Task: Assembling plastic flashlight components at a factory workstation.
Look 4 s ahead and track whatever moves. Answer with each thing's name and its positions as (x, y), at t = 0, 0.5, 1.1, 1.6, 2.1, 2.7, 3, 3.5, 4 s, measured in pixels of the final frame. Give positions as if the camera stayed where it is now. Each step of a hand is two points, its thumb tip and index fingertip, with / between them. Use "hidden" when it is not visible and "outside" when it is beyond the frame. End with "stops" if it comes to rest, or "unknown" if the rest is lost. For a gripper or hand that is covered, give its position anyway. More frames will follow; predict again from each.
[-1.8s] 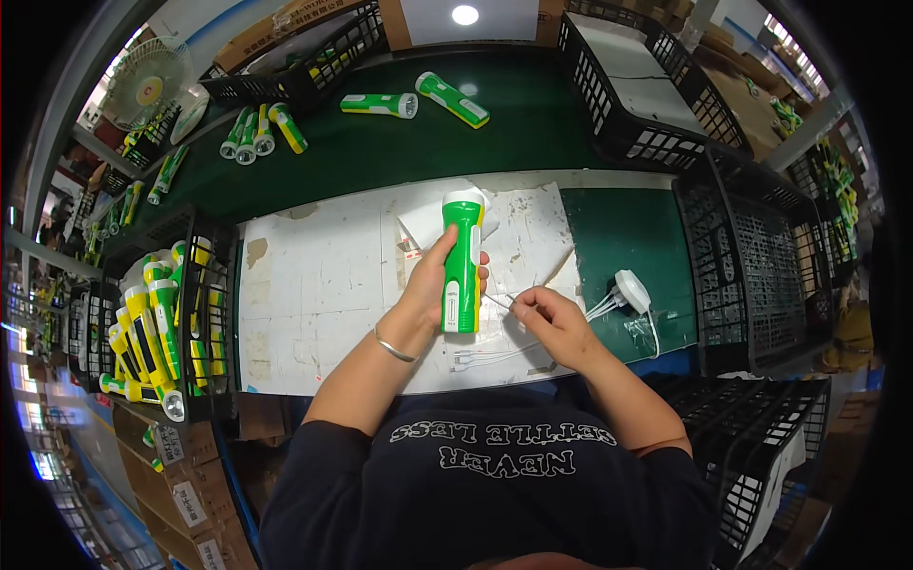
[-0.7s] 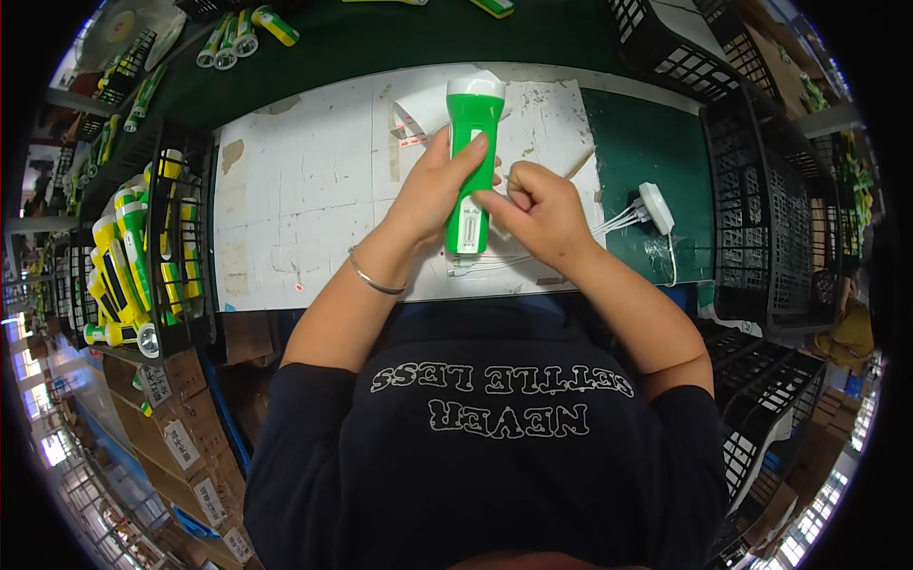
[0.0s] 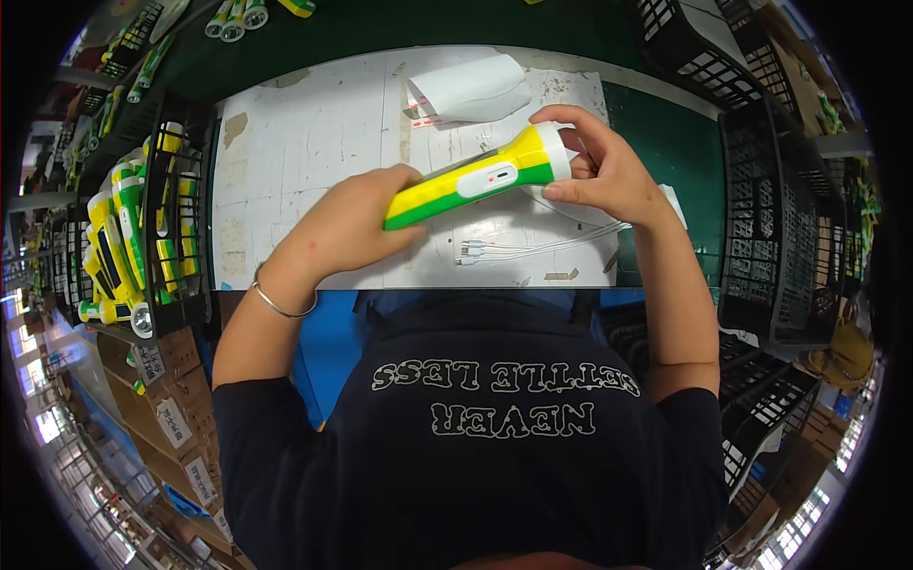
green and yellow flashlight: (478, 177) (450, 145) (474, 134) (77, 249) hidden hidden hidden hidden hidden
green and yellow flashlight: outside outside outside outside outside (480, 65) (485, 128) (492, 149) (498, 166)
white charging cable: (564, 212) (514, 166) (531, 165) (530, 179) stops
left hand: (418, 230)/(423, 186) (455, 190)/(435, 152) (467, 177)/(447, 124) (103, 236)/(86, 249) (103, 193)/(86, 190) (465, 44)/(490, 62) (472, 94)/(502, 117) (483, 108)/(511, 135) (491, 121)/(512, 146)
right hand: (545, 200)/(533, 123) (494, 157)/(501, 155) (502, 155)/(506, 162) (561, 108)/(557, 104) (541, 7)/outside (509, 161)/(530, 118) (545, 201)/(554, 177) (551, 195)/(555, 193) (546, 205)/(548, 204)

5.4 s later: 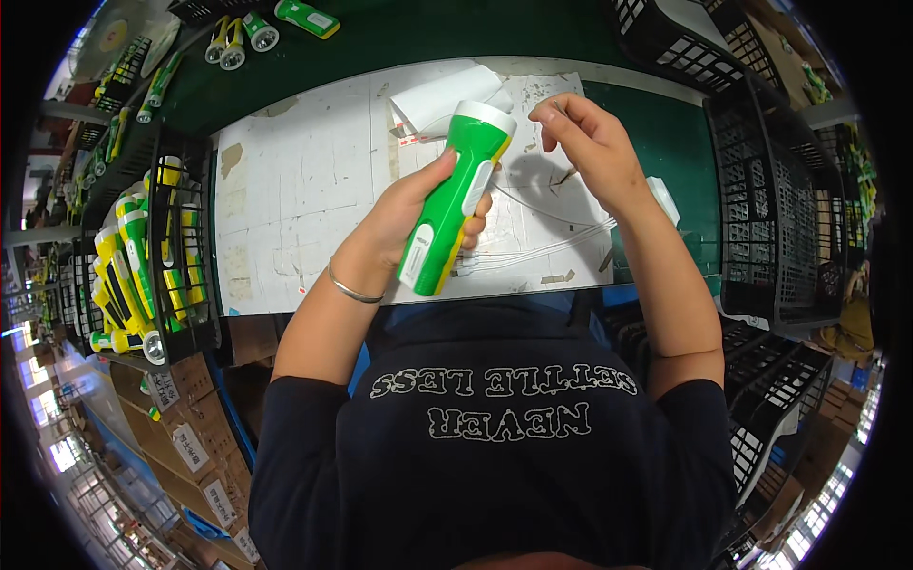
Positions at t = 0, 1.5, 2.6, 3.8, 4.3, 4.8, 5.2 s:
green and yellow flashlight: (455, 197) (459, 162) (424, 111) (131, 254) hidden hidden hidden
white charging cable: (539, 209) (502, 175) (531, 163) (531, 176) stops
left hand: (449, 151)/(493, 169) (472, 204)/(445, 161) (465, 153)/(427, 118) (122, 242)/(85, 248) (121, 263)/(88, 272) (146, 261)/(102, 229) (131, 257)/(120, 258)
right hand: (539, 115)/(536, 126) (486, 171)/(488, 174) (523, 169)/(530, 169) outside (531, 8)/outside (534, 2)/outside outside

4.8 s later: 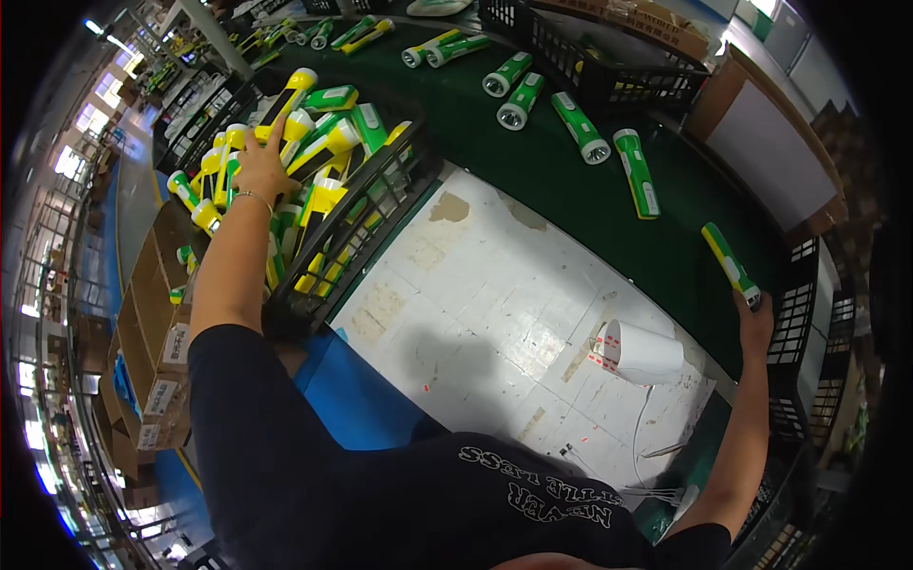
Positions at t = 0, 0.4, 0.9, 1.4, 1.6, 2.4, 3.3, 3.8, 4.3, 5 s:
green and yellow flashlight: (732, 264) (746, 309) (654, 422) (643, 461) (637, 441) (630, 457) (627, 438) (636, 464) (628, 473) (629, 439)
left hand: (291, 186)/(277, 114) (280, 167)/(267, 151) (661, 360)/(668, 387) (639, 395)/(661, 413) (637, 400)/(648, 387) (637, 395)/(640, 413) (638, 378)/(647, 388) (620, 452)/(641, 406) (559, 458)/(587, 424) (601, 443)/(612, 392)
right hand: (737, 293)/(752, 290) (779, 334)/(774, 325) (709, 374)/(692, 339) (690, 416)/(671, 407) (606, 454)/(616, 429) (623, 464)/(613, 462) (589, 467)/(607, 466) (649, 446)/(668, 408) (640, 465)/(657, 419) (636, 434)/(629, 434)

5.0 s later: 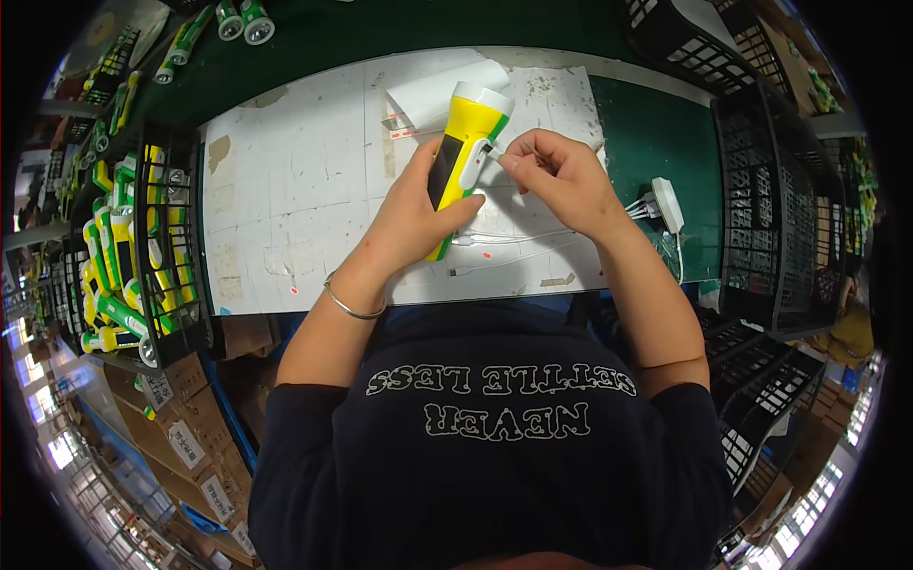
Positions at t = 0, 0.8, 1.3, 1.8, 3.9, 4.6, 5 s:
green and yellow flashlight: (461, 164) (476, 168) (509, 197) (500, 194) (121, 240) hidden hidden
white charging cable: (516, 171) (532, 186) (519, 156) stops
left hand: (478, 203)/(454, 150) (474, 200)/(454, 144) (498, 251)/(488, 190) (489, 257)/(500, 201) (136, 255)/(116, 243) outside outside
right hand: (505, 164)/(506, 172) (518, 190)/(524, 197) (518, 136)/(532, 152) (536, 160)/(528, 155) (550, 148)/(520, 163) (520, 220)/(508, 232) (542, 199)/(526, 211)

